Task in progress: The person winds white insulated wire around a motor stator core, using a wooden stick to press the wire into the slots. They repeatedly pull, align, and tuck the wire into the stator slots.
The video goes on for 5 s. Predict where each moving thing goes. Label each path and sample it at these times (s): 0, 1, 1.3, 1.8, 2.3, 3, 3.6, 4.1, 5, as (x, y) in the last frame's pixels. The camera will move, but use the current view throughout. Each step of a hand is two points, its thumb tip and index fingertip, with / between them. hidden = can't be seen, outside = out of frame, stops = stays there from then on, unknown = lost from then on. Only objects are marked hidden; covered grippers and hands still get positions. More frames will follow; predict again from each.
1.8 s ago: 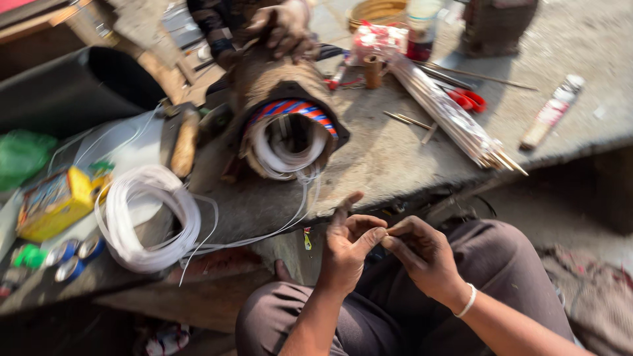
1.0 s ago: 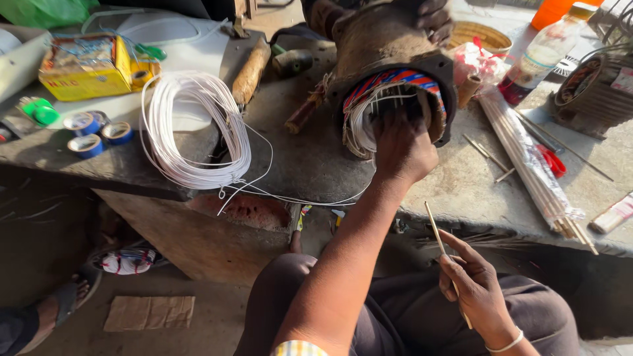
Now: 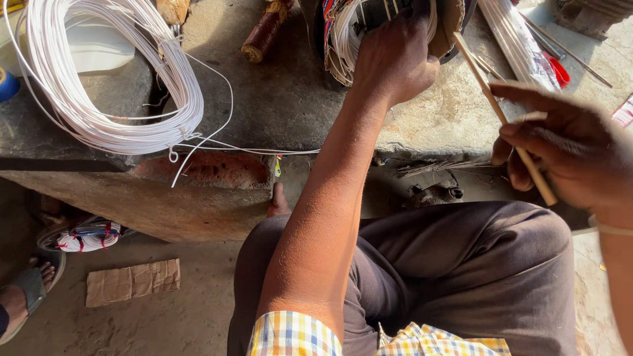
short wooden stick: (504, 119) hidden hidden hidden hidden hidden hidden hidden (440, 183)
left hand: (423, 41)/(421, 6) (409, 54)/(419, 35) (408, 51)/(412, 37) (408, 63)/(413, 54) (414, 48)/(416, 38) (431, 1)/(418, 6) (406, 0)/outside (405, 10)/outside (460, 166)/(452, 137)
right hand: (508, 129)/(492, 90) (461, 39)/(479, 53) (438, 48)/(454, 59) (420, 47)/(432, 52) (410, 50)/(418, 51) (484, 165)/(485, 137) (495, 184)/(498, 150) (500, 174)/(506, 142) (464, 194)/(446, 195)

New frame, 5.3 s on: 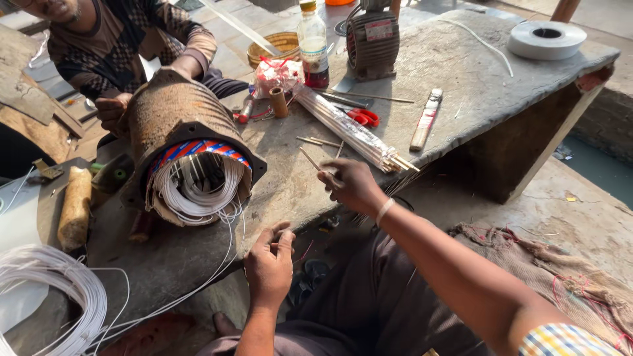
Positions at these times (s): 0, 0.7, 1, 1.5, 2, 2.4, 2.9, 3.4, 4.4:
long wooden stick: hidden (386, 154) (446, 192) (509, 301) (277, 241) (283, 247) (293, 252) (290, 250) (282, 282)
small thin wooden peg: (309, 141) (309, 141) (309, 141) (309, 141) (309, 141) (309, 141) (309, 141) (292, 133) (237, 247)
left hand: (289, 232)/(287, 223) (404, 311)/(400, 285) (448, 324)/(433, 277) (473, 350)/(437, 294) (283, 245)/(282, 232) (282, 241)/(283, 231) (283, 239)/(288, 230) (283, 237)/(288, 230) (219, 246)/(191, 221)
right hand: (322, 178)/(322, 171) (410, 168)/(410, 167) (464, 218)/(465, 211) outside (319, 137)/(317, 136) (319, 140)/(322, 141) (323, 138)/(323, 138) (304, 145)/(304, 141) (238, 247)/(230, 247)

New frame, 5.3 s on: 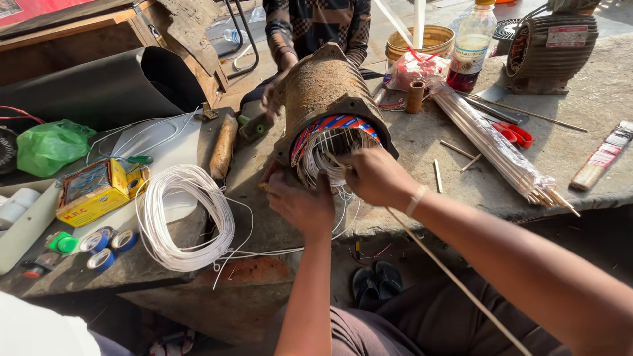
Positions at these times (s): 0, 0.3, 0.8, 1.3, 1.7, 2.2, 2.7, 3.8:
long wooden stick: (420, 247) (428, 244) (447, 228) (450, 226) (451, 225) (450, 233) (439, 235) (401, 263)
left hand: (324, 170)/(279, 168) (330, 156)/(276, 160) (322, 159)/(281, 158) (322, 161)/(280, 162) (322, 158)/(280, 164) (321, 159)/(283, 165) (322, 158)/(280, 166) (305, 191)/(276, 175)
right hand: (347, 172)/(337, 160) (336, 163)/(340, 162) (336, 160)/(334, 164) (339, 161)/(336, 162) (337, 161)/(339, 164) (342, 163)/(338, 164) (334, 164)/(332, 163) (330, 170)/(337, 169)

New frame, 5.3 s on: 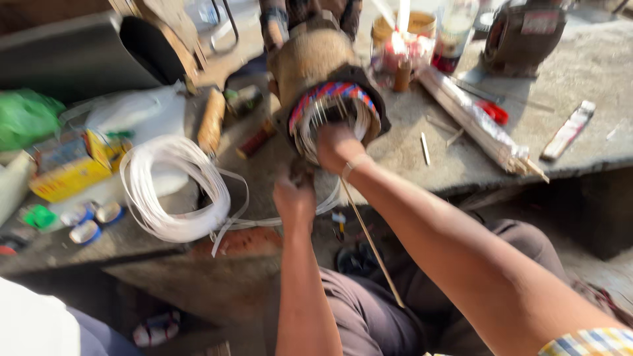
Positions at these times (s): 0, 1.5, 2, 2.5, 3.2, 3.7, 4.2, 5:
long wooden stick: (368, 235) (348, 247) (342, 245) (332, 220) (325, 211) (328, 204) (365, 196) (429, 200)
left hand: (309, 170)/(300, 158) (308, 156)/(283, 129) (331, 174)/(318, 163) (327, 190)/(318, 178) (323, 175)/(313, 173) (322, 167)/(318, 165) (318, 182)/(301, 171) (320, 186)/(307, 178)
right hand: (320, 146)/(319, 142) (313, 151)/(308, 137) (315, 150)/(311, 137) (312, 145)/(309, 141) (309, 140)/(305, 136) (309, 136)/(306, 134) (314, 136)/(314, 131) (414, 185)/(399, 164)

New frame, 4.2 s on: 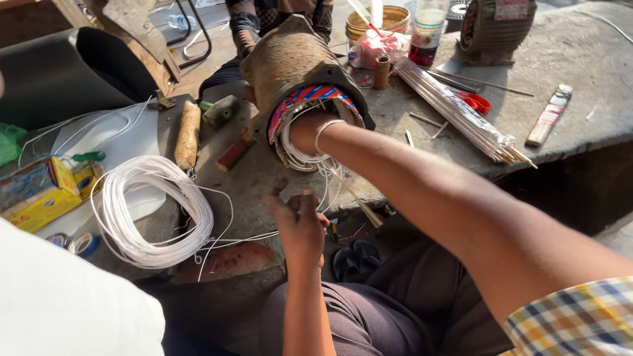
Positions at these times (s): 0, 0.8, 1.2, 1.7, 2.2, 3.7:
long wooden stick: (356, 198) (422, 199) (445, 142) (420, 119) stops
left hand: (306, 191)/(288, 181) (309, 194)/(294, 187) (339, 197)/(328, 188) (340, 150)/(331, 130) (330, 152)/(324, 136) (337, 152)/(333, 144)
right hand: (298, 142)/(297, 136) (406, 186)/(388, 165) (435, 132)/(434, 114) (348, 142)/(343, 128) (345, 143)/(344, 137) (353, 141)/(350, 133)

